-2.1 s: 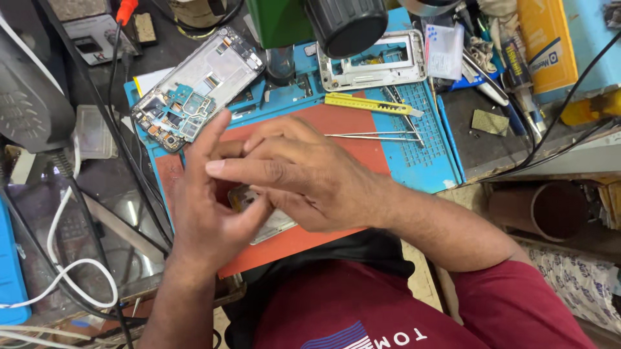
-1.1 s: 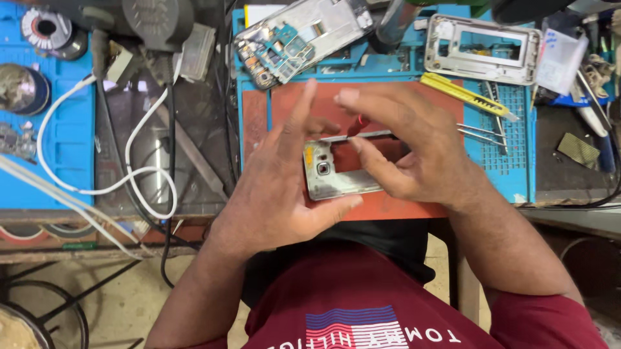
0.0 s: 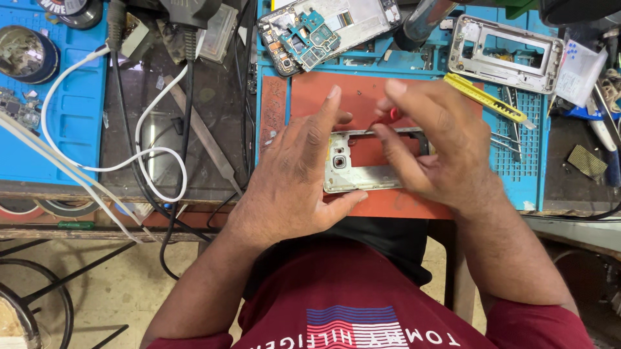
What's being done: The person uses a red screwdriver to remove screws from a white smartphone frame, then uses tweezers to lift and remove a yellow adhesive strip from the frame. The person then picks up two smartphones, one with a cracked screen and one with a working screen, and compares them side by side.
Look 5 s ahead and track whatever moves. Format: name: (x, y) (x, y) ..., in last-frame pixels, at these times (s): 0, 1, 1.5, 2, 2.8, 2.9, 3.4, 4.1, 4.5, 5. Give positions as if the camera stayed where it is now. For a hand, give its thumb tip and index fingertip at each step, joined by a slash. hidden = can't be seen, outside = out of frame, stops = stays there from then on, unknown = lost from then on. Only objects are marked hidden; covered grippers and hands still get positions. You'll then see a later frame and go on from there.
white smartphone frame: (376, 161) (376, 160) (376, 160) (376, 160) (379, 159) (384, 159) (390, 159) (381, 160) (388, 159) (391, 158)
red screwdriver: (390, 115) (390, 110) (390, 110) (390, 111) (413, 110) (451, 108) (415, 123) (382, 124) (380, 117) (386, 117)
left hand: (363, 200)/(332, 89) (361, 198)/(333, 89) (360, 198)/(335, 90) (358, 196)/(336, 89) (352, 197)/(333, 87) (353, 197)/(335, 86) (361, 199)/(332, 75) (364, 197)/(336, 79) (366, 198)/(334, 82) (345, 195)/(341, 88)
right hand: (379, 129)/(391, 82) (381, 124)/(399, 70) (382, 127)/(399, 74) (382, 123)/(398, 75) (395, 124)/(440, 65) (414, 125)/(493, 58) (388, 135)/(449, 91) (362, 140)/(399, 91) (368, 126)/(384, 75) (375, 128)/(401, 73)

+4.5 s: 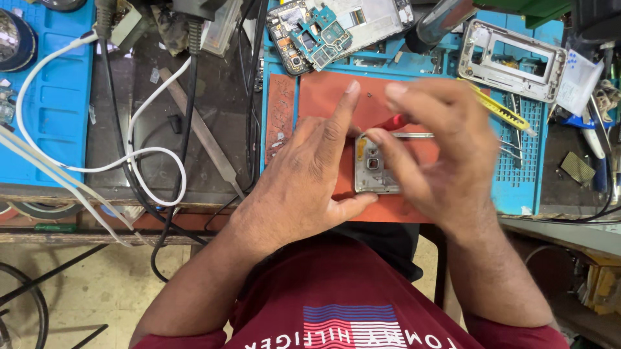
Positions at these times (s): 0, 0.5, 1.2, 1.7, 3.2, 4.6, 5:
white smartphone frame: (398, 165) (403, 165) (400, 164) (399, 167) (388, 156) stops
red screwdriver: (393, 123) (399, 123) (402, 122) (396, 120) (424, 183) (450, 170) (469, 193)
left hand: (371, 203)/(347, 85) (351, 200)/(356, 93) (365, 206)/(356, 96) (366, 204)/(361, 97) (359, 194)/(365, 98) stops
right hand: (379, 132)/(400, 81) (385, 133)/(418, 80) (385, 135)/(421, 82) (368, 137)/(416, 83) (397, 190)/(463, 170) (427, 182)/(495, 144) (434, 196)/(519, 177)

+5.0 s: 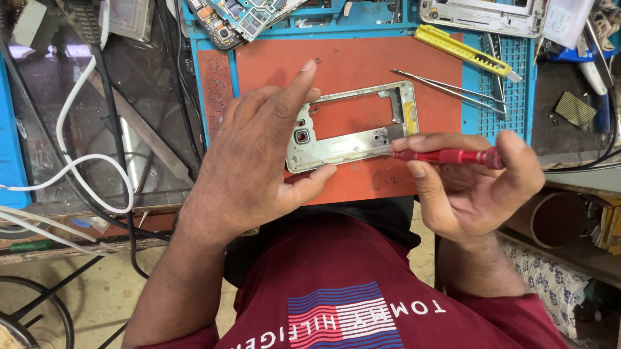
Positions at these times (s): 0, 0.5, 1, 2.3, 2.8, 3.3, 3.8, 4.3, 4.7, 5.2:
red screwdriver: (446, 156) (422, 163) (407, 151) (415, 143) (409, 152) (495, 144) (483, 153) (486, 155) (482, 154) (474, 151)
right hand: (411, 163)/(498, 131) (387, 168)/(466, 145) (385, 166)/(430, 128) (379, 153)/(435, 107) (393, 169)/(440, 129) (448, 149)/(558, 126) (440, 151)/(535, 132) (439, 151)/(536, 138) (433, 155)/(527, 140) (438, 161)/(502, 129)

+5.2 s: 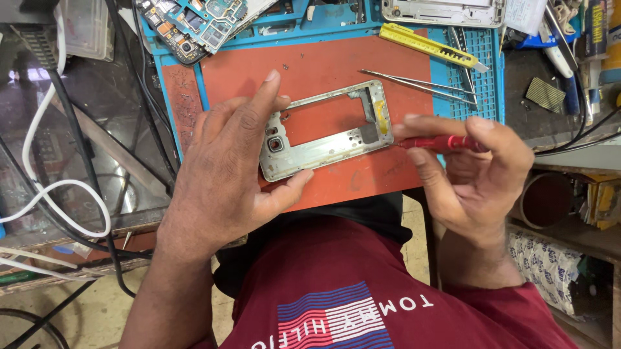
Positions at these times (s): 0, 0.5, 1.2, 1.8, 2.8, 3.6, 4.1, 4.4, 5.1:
white smartphone frame: (325, 130) (325, 131) (325, 130) (326, 130) (302, 93) (303, 102) (315, 130) (315, 130) (315, 138)
red screwdriver: (443, 142) (459, 130) (447, 96) (518, 75) (525, 62) stops
small gray phone part with a long thin arm: hidden hidden hidden hidden (367, 117) (427, 92) outside (456, 1) (456, 1)
pointed metal tweezers: (417, 84) (417, 84) (417, 84) (417, 84) (417, 84) (417, 84) (417, 84) (417, 84) (403, 97)
left hand: (306, 176)/(271, 73) (307, 178)/(271, 75) (307, 178)/(271, 75) (308, 182)/(270, 74) (254, 89)/(258, 74) (297, 178)/(258, 72) (290, 187)/(267, 83) (294, 187)/(256, 75) (294, 190)/(263, 77)
right hand: (413, 155)/(467, 120) (424, 136)/(510, 97) (410, 106)/(493, 63) (458, 104)/(554, 55) (445, 113)/(470, 100) (443, 110)/(479, 83) (480, 42)/(496, 28) (437, 106)/(449, 90) (414, 115)/(422, 96)

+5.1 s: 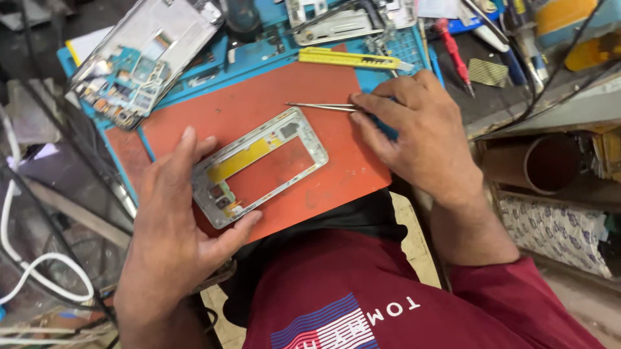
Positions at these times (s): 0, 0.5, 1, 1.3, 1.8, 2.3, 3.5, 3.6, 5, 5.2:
pointed metal tweezers: (340, 108) (401, 89) (400, 100) (327, 103) (319, 84) stops
long perforated metal tweezers: (382, 48) (382, 48) (382, 48) (382, 48) (416, 88) (482, 102) (370, 95) (366, 96) (361, 103) (357, 106)
left hand: (256, 217)/(188, 126) (259, 207)/(196, 119) (258, 207)/(188, 121) (256, 209)/(186, 119) (256, 206)/(189, 120) (258, 208)/(191, 120) (263, 207)/(193, 121) (263, 208)/(192, 122) (271, 212)/(190, 128) (273, 212)/(191, 126)
right hand: (359, 120)/(360, 101) (354, 109)/(367, 86) (349, 111)/(359, 98) (353, 119)/(352, 96) (440, 114)/(451, 112) (561, 100)/(546, 107) (328, 112)/(345, 96) (325, 109)/(344, 96) (319, 109)/(337, 99) (320, 112)/(337, 99)

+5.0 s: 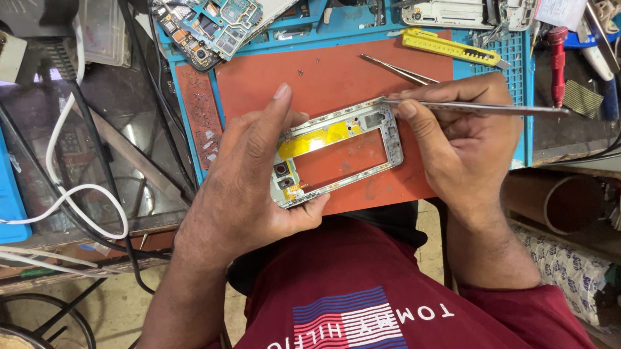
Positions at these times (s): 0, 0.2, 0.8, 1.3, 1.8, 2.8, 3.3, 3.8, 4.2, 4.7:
long perforated metal tweezers: (475, 108) (472, 110) (469, 109) (433, 112) (425, 120) (430, 99) (422, 113) (439, 174) (416, 191) (417, 191)
left hand: (326, 199)/(284, 92) (328, 199)/(287, 91) (327, 200)/(280, 85) (328, 200)/(277, 82) (330, 199)/(281, 85) (330, 196)/(244, 72) (331, 197)/(243, 70) (322, 190)/(246, 81) (323, 191)/(254, 84) (326, 189)/(259, 80)
right hand: (408, 101)/(432, 96) (409, 105)/(434, 95) (403, 112)/(426, 98) (376, 116)/(397, 110) (372, 116)/(389, 109) (368, 100)/(390, 88) (373, 110)/(393, 97) (398, 168)/(427, 153) (373, 182)/(389, 172) (372, 183)/(386, 172)

